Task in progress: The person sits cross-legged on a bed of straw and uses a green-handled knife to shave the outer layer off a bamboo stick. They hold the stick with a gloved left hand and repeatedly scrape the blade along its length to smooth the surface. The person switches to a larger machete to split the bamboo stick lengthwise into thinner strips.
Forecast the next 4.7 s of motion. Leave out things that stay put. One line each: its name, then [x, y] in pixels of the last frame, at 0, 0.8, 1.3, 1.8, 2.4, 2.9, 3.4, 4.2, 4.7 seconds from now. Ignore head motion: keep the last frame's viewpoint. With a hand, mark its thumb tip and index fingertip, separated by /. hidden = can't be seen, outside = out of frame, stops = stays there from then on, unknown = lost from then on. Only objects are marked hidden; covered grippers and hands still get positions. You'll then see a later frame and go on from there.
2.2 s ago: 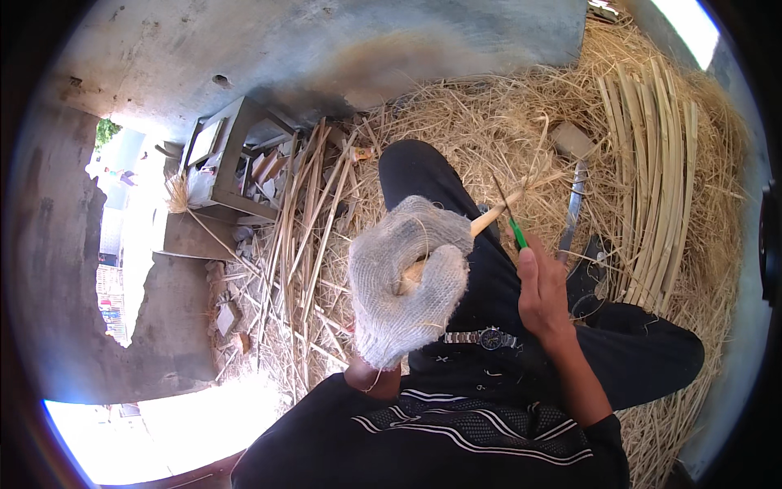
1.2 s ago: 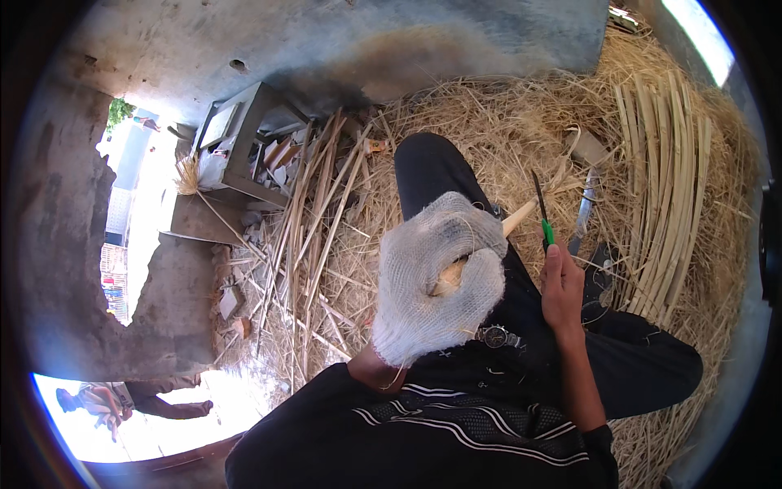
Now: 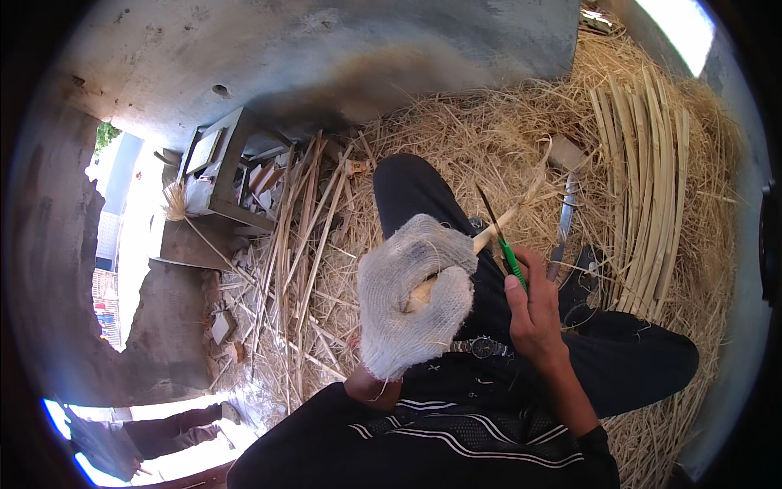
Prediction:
bamboo stick: [487, 233] [481, 232] [474, 229] [483, 228] [477, 230] [474, 228] [477, 234] [503, 220] [502, 221]
green-handled knife: [505, 246] [516, 237] [501, 255] [508, 247] [502, 261] [518, 231] [508, 243] [488, 254] [508, 227]
left hand: [459, 277]/[463, 261] [455, 267]/[458, 257] [439, 266]/[445, 255] [452, 259]/[456, 246] [451, 265]/[455, 252] [432, 258]/[442, 245] [436, 269]/[442, 255] [436, 220]/[430, 196] [427, 219]/[426, 199]
right hand: [514, 274]/[512, 252] [517, 270]/[519, 250] [507, 278]/[509, 253] [504, 273]/[508, 246] [508, 277]/[506, 256] [517, 251]/[521, 239] [508, 266]/[511, 249] [499, 276]/[504, 248] [502, 257]/[506, 238]

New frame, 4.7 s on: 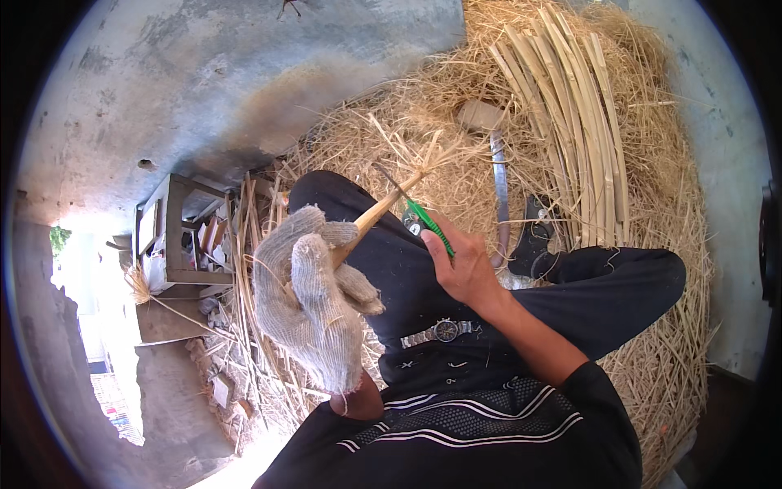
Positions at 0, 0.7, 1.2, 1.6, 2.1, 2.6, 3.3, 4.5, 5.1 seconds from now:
bamboo stick: [378, 211] [384, 215] [386, 215] [368, 233] [376, 228] [394, 224] [376, 225] [370, 231] [388, 225]
green-handled knife: [417, 210] [403, 226] [398, 225] [388, 226] [441, 203] [440, 211] [427, 213] [392, 219] [447, 208]
left hand: [297, 238]/[301, 218] [296, 258]/[320, 260] [277, 254]/[317, 264] [264, 246]/[311, 267] [289, 225]/[334, 241] [306, 241]/[347, 253] [275, 242]/[319, 263] [279, 227]/[315, 260] [300, 217]/[348, 248]
right hand: [420, 241]/[420, 221] [417, 251]/[420, 239] [412, 250]/[421, 243] [399, 250]/[413, 247] [449, 233]/[461, 228] [437, 235]/[452, 233] [426, 236]/[441, 232] [401, 238]/[418, 237] [449, 242]/[464, 245]

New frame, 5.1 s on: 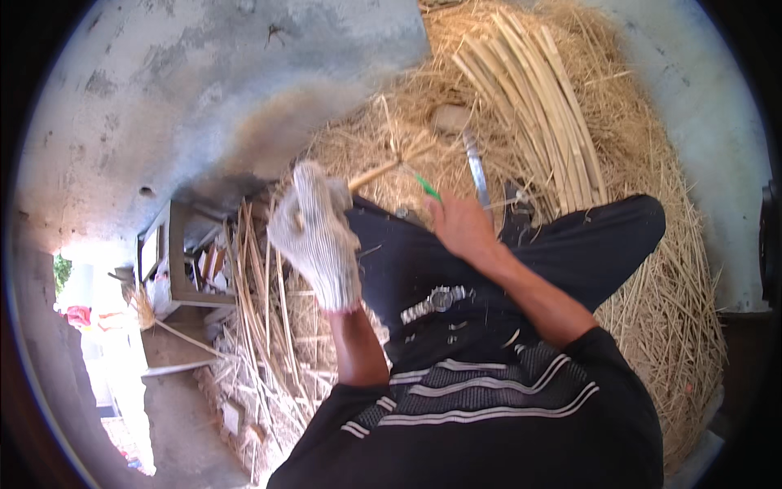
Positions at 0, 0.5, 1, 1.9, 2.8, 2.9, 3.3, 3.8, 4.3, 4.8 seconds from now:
bamboo stick: [371, 175] [381, 156] [379, 163] [355, 145] [386, 138] [380, 130] [372, 58] [381, 29] [366, 29] [357, 22]
green-handled knife: [425, 186] [428, 179] [421, 180] [379, 169] [429, 177] [421, 174] [466, 231] stops
machete: [479, 177] [479, 177] [479, 177] [479, 177] [479, 177] [479, 177] [479, 177] [474, 175] [538, 141] [488, 48]
left hand: [304, 171]/[342, 200] [302, 170]/[341, 196] [307, 193]/[299, 189] [289, 134]/[309, 175] [319, 118]/[340, 146] [312, 105]/[334, 136] outside outside outside outside
right hand: [432, 215]/[446, 219] [425, 201]/[439, 207] [423, 198]/[435, 203] [390, 191]/[403, 188] [430, 191]/[439, 194] [427, 188]/[436, 195] [460, 216]/[470, 218] [481, 226]/[492, 223] [570, 175]/[583, 185] [531, 173]/[540, 167]

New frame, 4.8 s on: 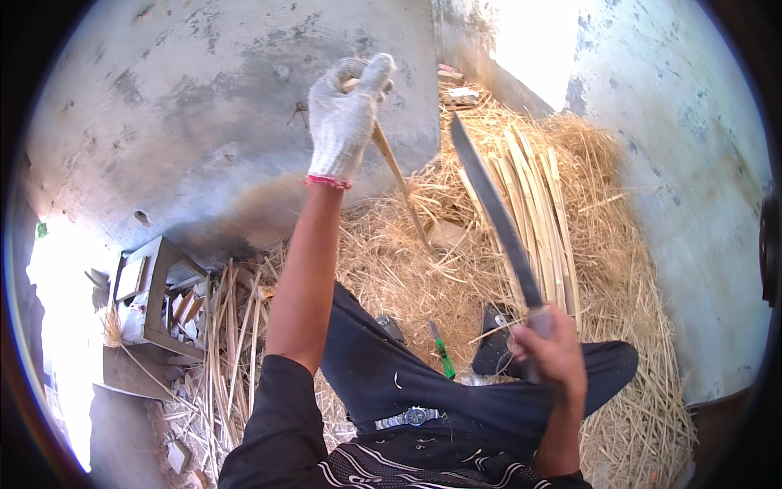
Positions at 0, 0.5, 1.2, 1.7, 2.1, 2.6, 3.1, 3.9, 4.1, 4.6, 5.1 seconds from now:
bamboo stick: [391, 161] [392, 174] [399, 188] [393, 185] [407, 194] [409, 192] [413, 192] [416, 194] [408, 200] [409, 193] [418, 202]
machete: [508, 238] [438, 253] [434, 264] [429, 257] [425, 250] [426, 253] [444, 257] [443, 257] [429, 218] [438, 254] [431, 261]
left hand: [391, 63]/[384, 81] [361, 59]/[363, 74] [360, 65]/[365, 90] [361, 72]/[364, 97] [384, 73]/[385, 93] [385, 74]/[383, 101] [404, 75]/[396, 90] [406, 72]/[404, 99] [382, 74]/[382, 99] [391, 73]/[382, 100] [378, 67]/[378, 105]
right hand: [514, 329]/[524, 321] [439, 328]/[456, 334] [433, 320]/[447, 328] [425, 310]/[439, 324] [424, 294]/[437, 306] [424, 293]/[435, 306] [455, 274]/[450, 308] [452, 274]/[440, 304] [433, 277]/[437, 302] [443, 279]/[447, 313] [423, 288]/[429, 317]

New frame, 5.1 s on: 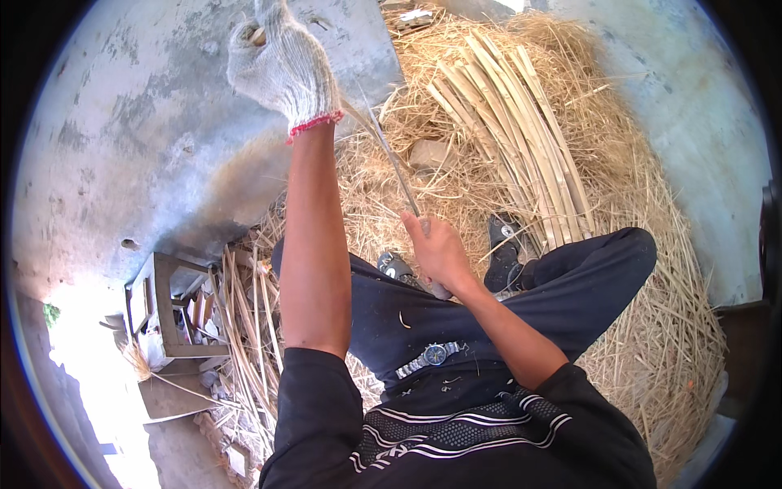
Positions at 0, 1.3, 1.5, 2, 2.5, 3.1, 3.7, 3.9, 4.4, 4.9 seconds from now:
bamboo stick: [358, 116] [366, 113] [358, 100] [349, 111] [337, 113] [374, 112] [368, 114] [376, 112] [356, 115] [373, 116]
machete: [401, 180] [406, 178] [407, 171] [401, 183] [401, 179] [417, 185] [411, 198] [415, 195] [394, 190] [409, 195]
left hand: outside/[279, 32] outside/[298, 9] outside/[295, 11] [256, 22]/[257, 43] [230, 29]/[256, 59] [310, 6]/[299, 51] [269, 14]/[280, 27] [283, 9]/[293, 26] [275, 23]/[282, 49] [314, 18]/[311, 54]
right hand: [403, 213]/[419, 243] [417, 215]/[420, 253] [423, 210]/[434, 240] [409, 222]/[425, 248] [421, 220]/[441, 251] [424, 216]/[438, 251] [415, 244]/[425, 244] [413, 254]/[418, 257] [398, 263]/[405, 259] [413, 247]/[421, 244]

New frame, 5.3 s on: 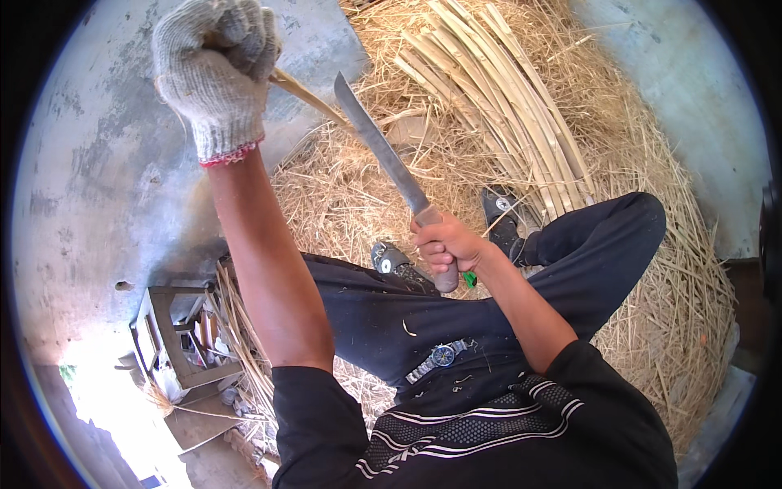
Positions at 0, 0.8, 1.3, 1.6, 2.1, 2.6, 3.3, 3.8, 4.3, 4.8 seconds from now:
bamboo stick: [314, 103] [308, 111] [278, 70] [307, 69] [304, 61] [291, 87] [308, 93] [321, 87] stops
machete: [400, 176] [404, 175] [377, 112] [413, 140] [380, 129] [374, 142] [389, 155] [405, 156] [413, 167] [401, 155]
left hand: [208, 1]/[222, 37] [200, 14]/[211, 44] [96, 35]/[92, 76] outside [141, 4]/[152, 27] [123, 38]/[133, 67] [140, 24]/[139, 63] [138, 37]/[137, 72] [150, 10]/[146, 45] outside/[169, 36]
right hand: [413, 238]/[423, 234] [417, 221]/[424, 222] [410, 204]/[421, 184] [423, 196]/[442, 204] [381, 194]/[407, 213] [385, 179]/[414, 213] [391, 182]/[413, 209] [408, 180]/[427, 217] [409, 200]/[423, 215] [405, 223]/[415, 235]

